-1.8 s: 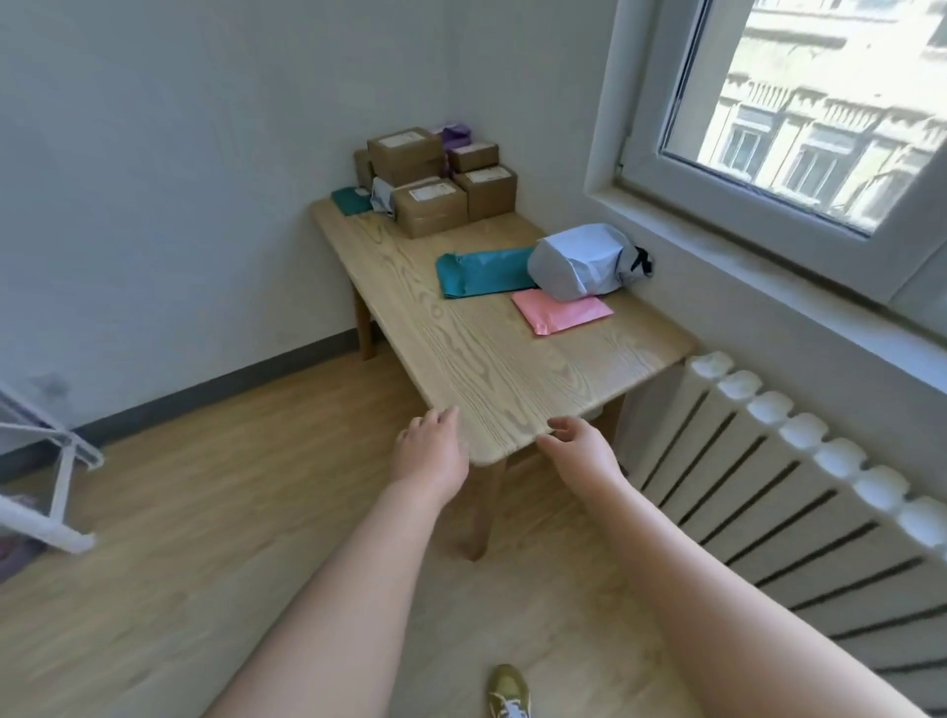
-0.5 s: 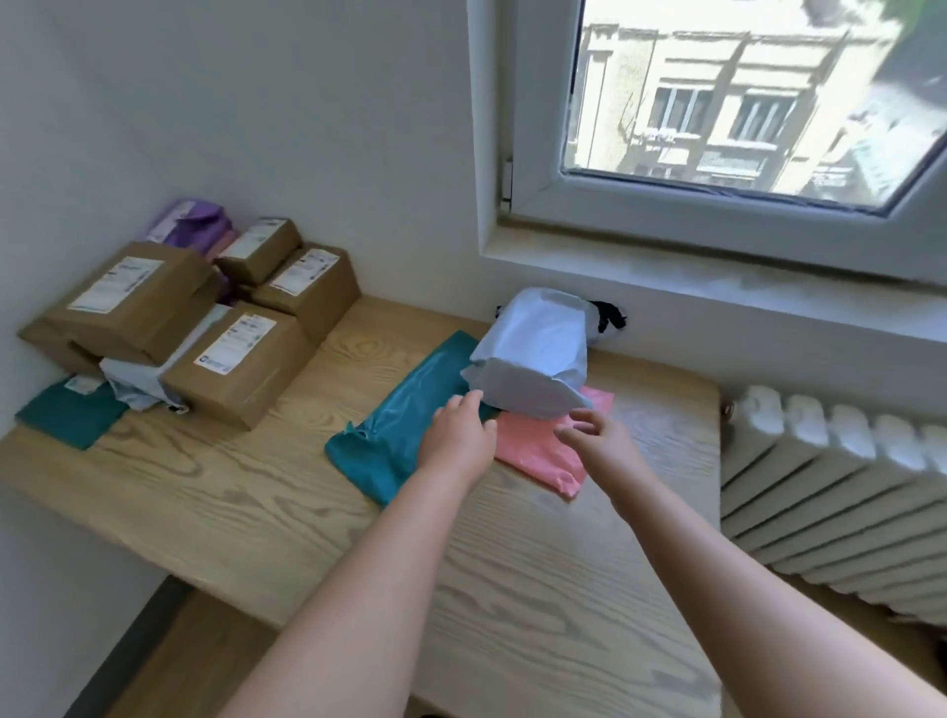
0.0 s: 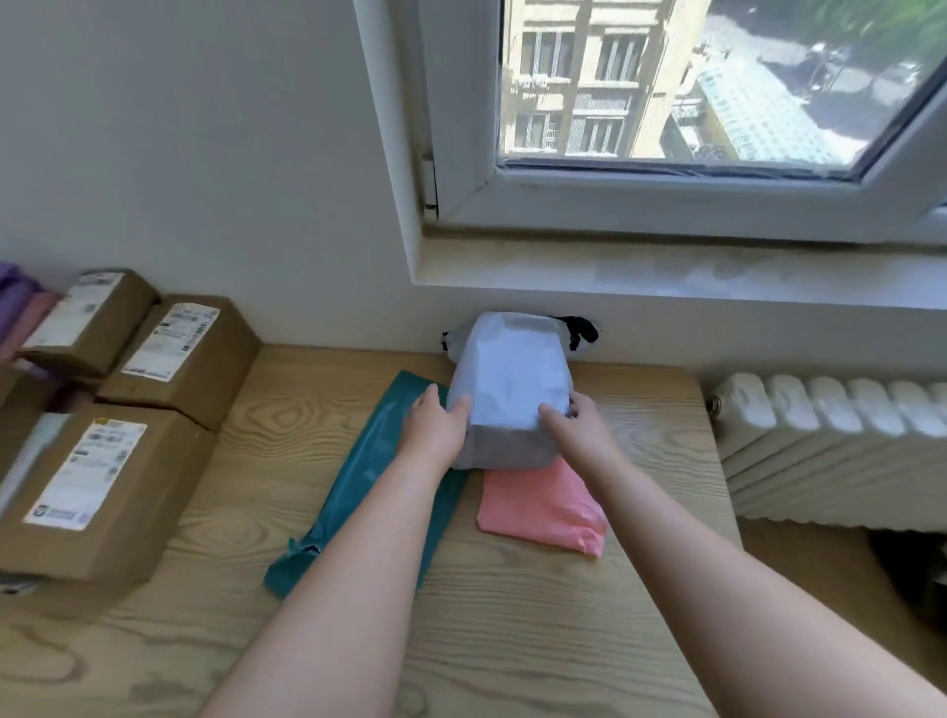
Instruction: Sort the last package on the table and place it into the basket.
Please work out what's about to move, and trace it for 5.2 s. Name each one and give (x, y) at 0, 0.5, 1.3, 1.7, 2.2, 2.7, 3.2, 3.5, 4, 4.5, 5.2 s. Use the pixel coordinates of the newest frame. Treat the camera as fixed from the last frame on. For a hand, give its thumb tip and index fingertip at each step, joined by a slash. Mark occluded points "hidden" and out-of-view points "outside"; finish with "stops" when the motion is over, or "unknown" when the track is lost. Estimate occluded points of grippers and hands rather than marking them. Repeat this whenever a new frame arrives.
gray plastic mailer bag: (512, 385) (516, 386) (546, 604) (530, 555) (559, 584) (557, 592) (529, 554) (473, 522) (478, 548) (500, 548) (619, 509)
left hand: (462, 390)/(429, 380) (480, 424)/(482, 408) (496, 611)/(517, 633) (475, 631)/(466, 570) (469, 583)/(417, 591) (372, 514)/(354, 499) (397, 477)/(422, 453) (349, 428)/(360, 450) (348, 429)/(334, 428) (365, 429)/(345, 452) (521, 584)/(508, 588)
right hand: (541, 409)/(547, 406) (535, 430)/(533, 418) (598, 670)/(600, 647) (584, 665)/(582, 599) (685, 607)/(683, 590) (737, 559)/(783, 595) (677, 547)/(674, 548) (712, 548)/(691, 551) (800, 488)/(791, 495) (690, 535)/(675, 520) (879, 452)/(775, 433)

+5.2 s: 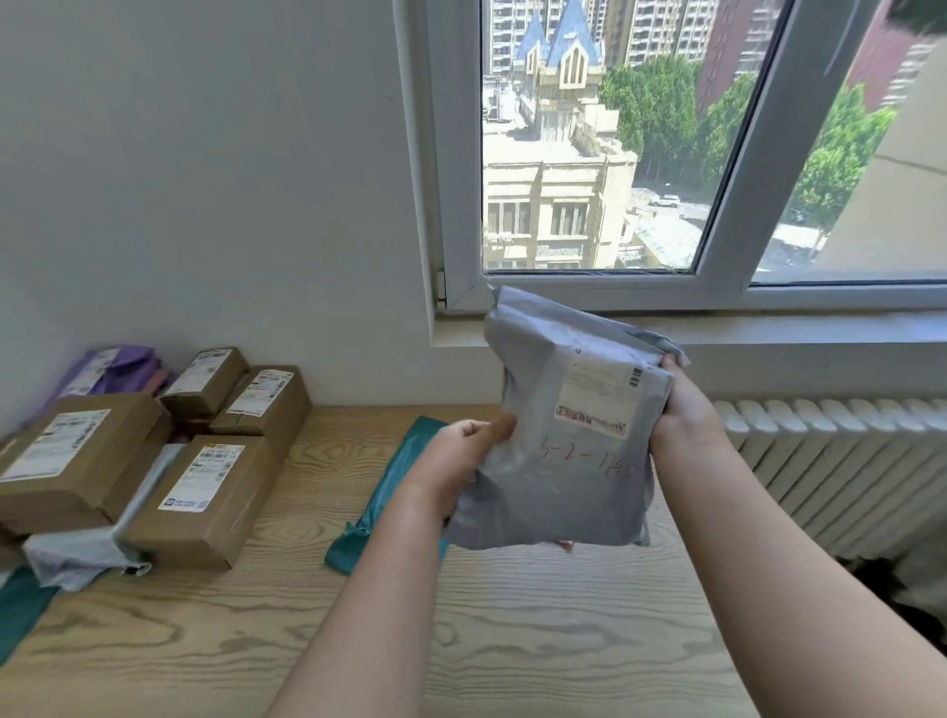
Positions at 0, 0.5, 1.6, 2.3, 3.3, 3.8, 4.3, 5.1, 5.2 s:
gray plastic mailer bag: (568, 426) (539, 420) (477, 386) (548, 379) (532, 434) (512, 469) (531, 435) (530, 461) (537, 455)
left hand: (515, 415)/(510, 441) (451, 403)/(468, 418) (426, 396)/(442, 397) (487, 383)/(491, 387) (438, 328)/(456, 351) (440, 357)/(453, 375) (471, 307)/(495, 325) (456, 353)/(460, 381) (449, 355)/(446, 388)
right hand: (657, 349)/(625, 357) (643, 338)/(617, 350) (596, 398)/(589, 392) (615, 389)/(608, 395) (615, 409)/(593, 410) (533, 422)/(555, 376) (575, 398)/(554, 409) (590, 362)/(578, 373) (603, 356)/(588, 360)

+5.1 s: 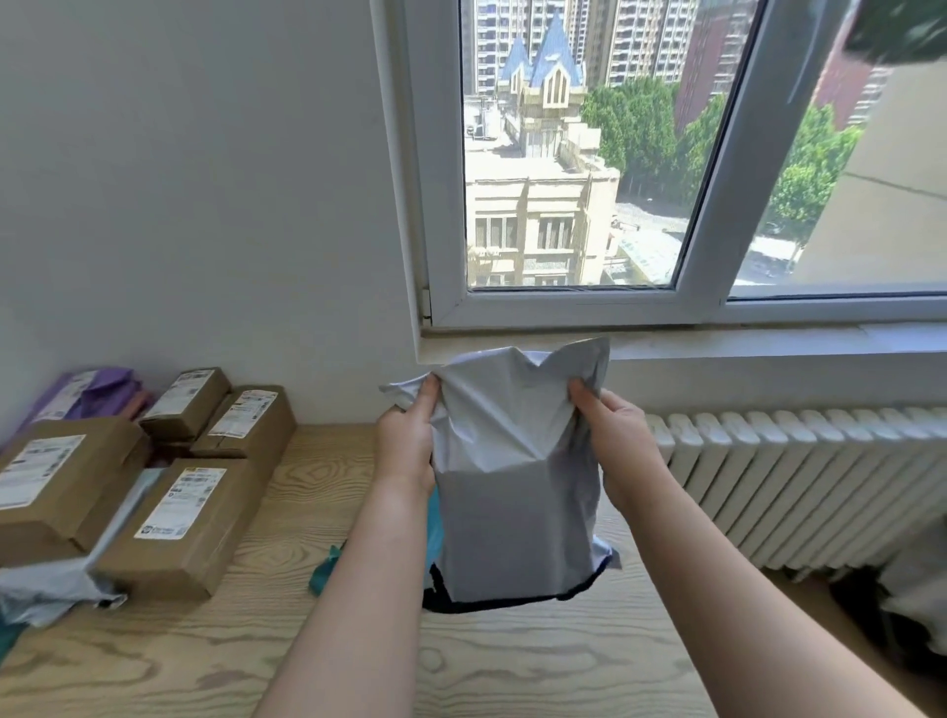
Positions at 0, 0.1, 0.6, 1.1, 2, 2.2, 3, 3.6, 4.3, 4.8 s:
gray plastic mailer bag: (513, 481) (520, 475) (463, 447) (488, 451) (512, 501) (485, 511) (499, 525) (469, 489) (479, 528) (540, 524)
left hand: (439, 374)/(443, 401) (432, 375)/(429, 408) (346, 422)/(366, 419) (381, 457)/(348, 449) (504, 406)/(508, 426) (476, 404)/(483, 420) (517, 432)/(514, 440) (427, 382)/(440, 389) (422, 405)/(431, 436) (470, 416)/(463, 380)
right hand: (571, 381)/(559, 392) (584, 375)/(569, 379) (580, 420)/(590, 422) (597, 429)/(594, 420) (587, 389)/(586, 389) (592, 378)/(591, 381) (535, 390)/(536, 396) (537, 427)/(537, 419) (559, 392)/(549, 392) (562, 365)/(553, 381)

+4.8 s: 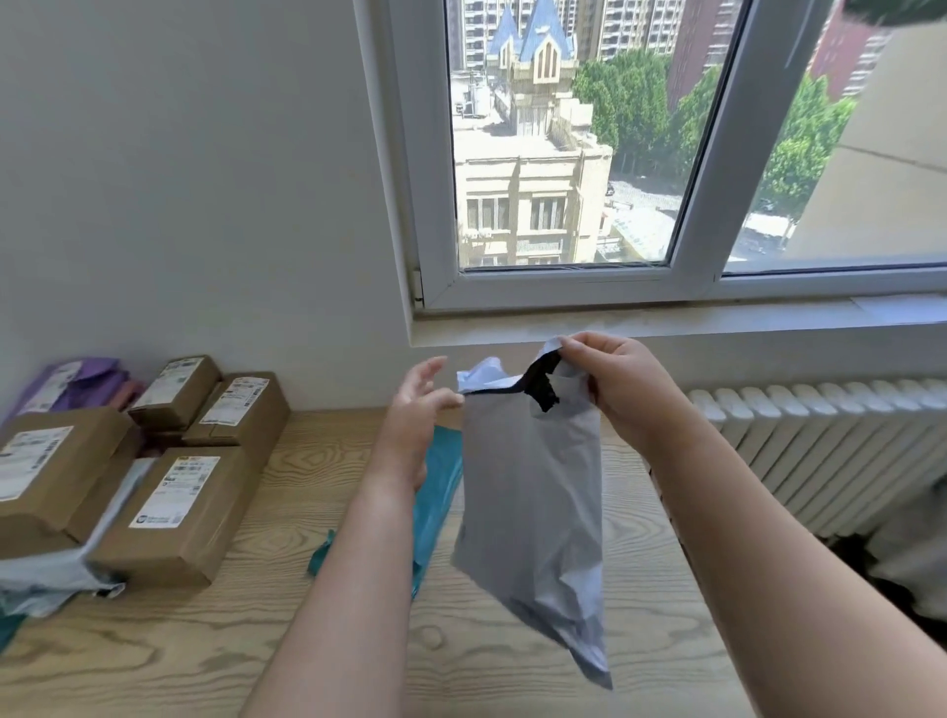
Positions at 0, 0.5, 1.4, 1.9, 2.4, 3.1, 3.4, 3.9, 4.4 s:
gray plastic mailer bag: (536, 503) (521, 478) (557, 491) (737, 524) outside outside outside outside outside
left hand: (463, 397)/(455, 361) (500, 379)/(500, 378) (465, 396)/(480, 402) (604, 468)/(618, 459) outside/(940, 579) outside outside outside outside
right hand: (555, 343)/(547, 360) (530, 392)/(540, 390) (644, 426)/(650, 430) (894, 574)/(870, 600) outside outside outside outside outside

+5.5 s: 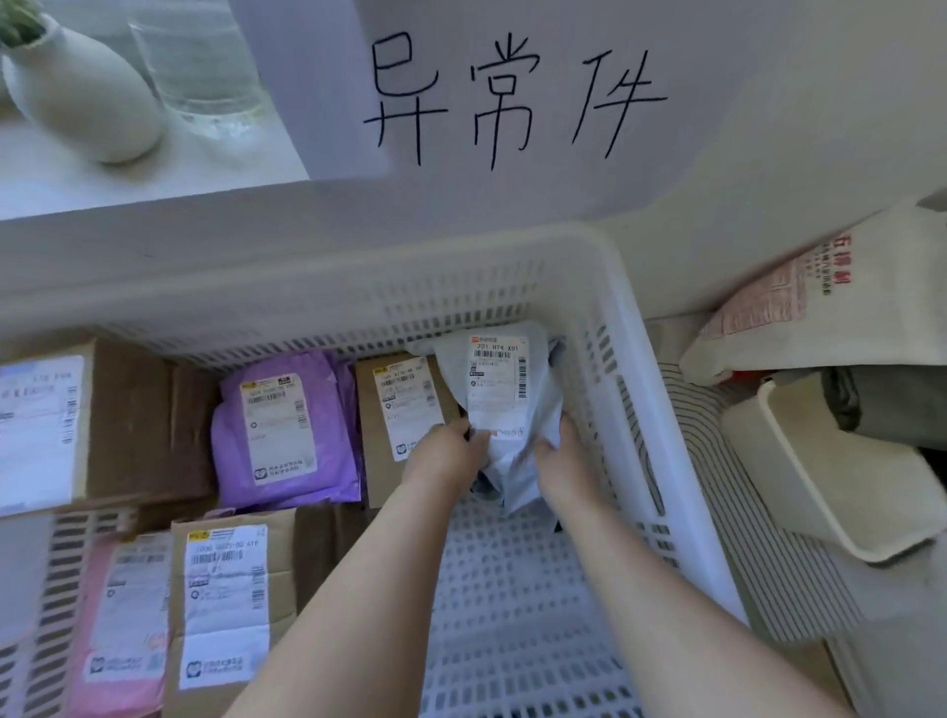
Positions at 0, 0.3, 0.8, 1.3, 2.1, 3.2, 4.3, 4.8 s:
gray plastic mailer bag: (503, 407) (506, 404) (506, 411) (461, 480) hidden hidden hidden hidden
left hand: (480, 427)/(474, 449) (483, 414)/(462, 397) (449, 434)/(440, 390) (129, 533)/(94, 430) unknown
right hand: (546, 431)/(557, 401) (548, 422)/(545, 405) (537, 432)/(546, 417) (279, 456)/(316, 391) unknown

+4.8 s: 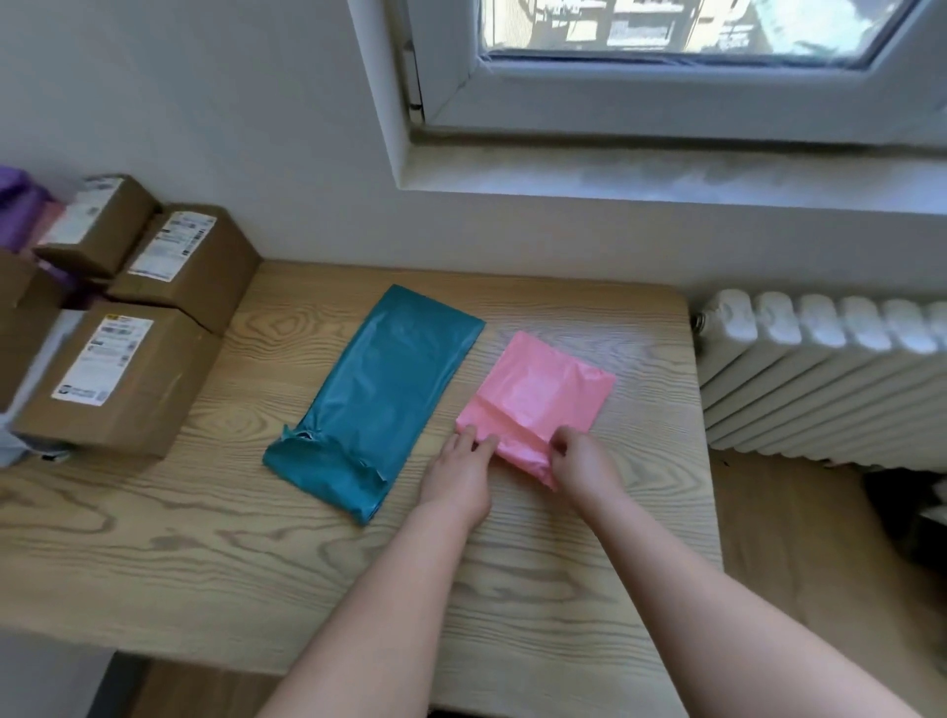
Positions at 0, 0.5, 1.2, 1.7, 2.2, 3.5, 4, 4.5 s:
pink plastic mailer bag: (536, 403) (554, 399) (530, 391) (539, 367) (493, 315) (544, 418) (495, 344) (525, 470)
left hand: (469, 477)/(490, 428) (505, 410)/(499, 410) (446, 290)/(448, 292) (464, 380)/(482, 356) (419, 351)/(420, 333) (451, 327)/(473, 329) (387, 325)/(405, 320) (533, 436)/(506, 453)
right hand: (558, 455)/(550, 452) (626, 410)/(617, 408) (621, 299)/(580, 314) (653, 274)/(599, 286) (573, 408)/(570, 390) (656, 321)/(610, 359) (594, 422)/(584, 395) (580, 413)/(590, 392)

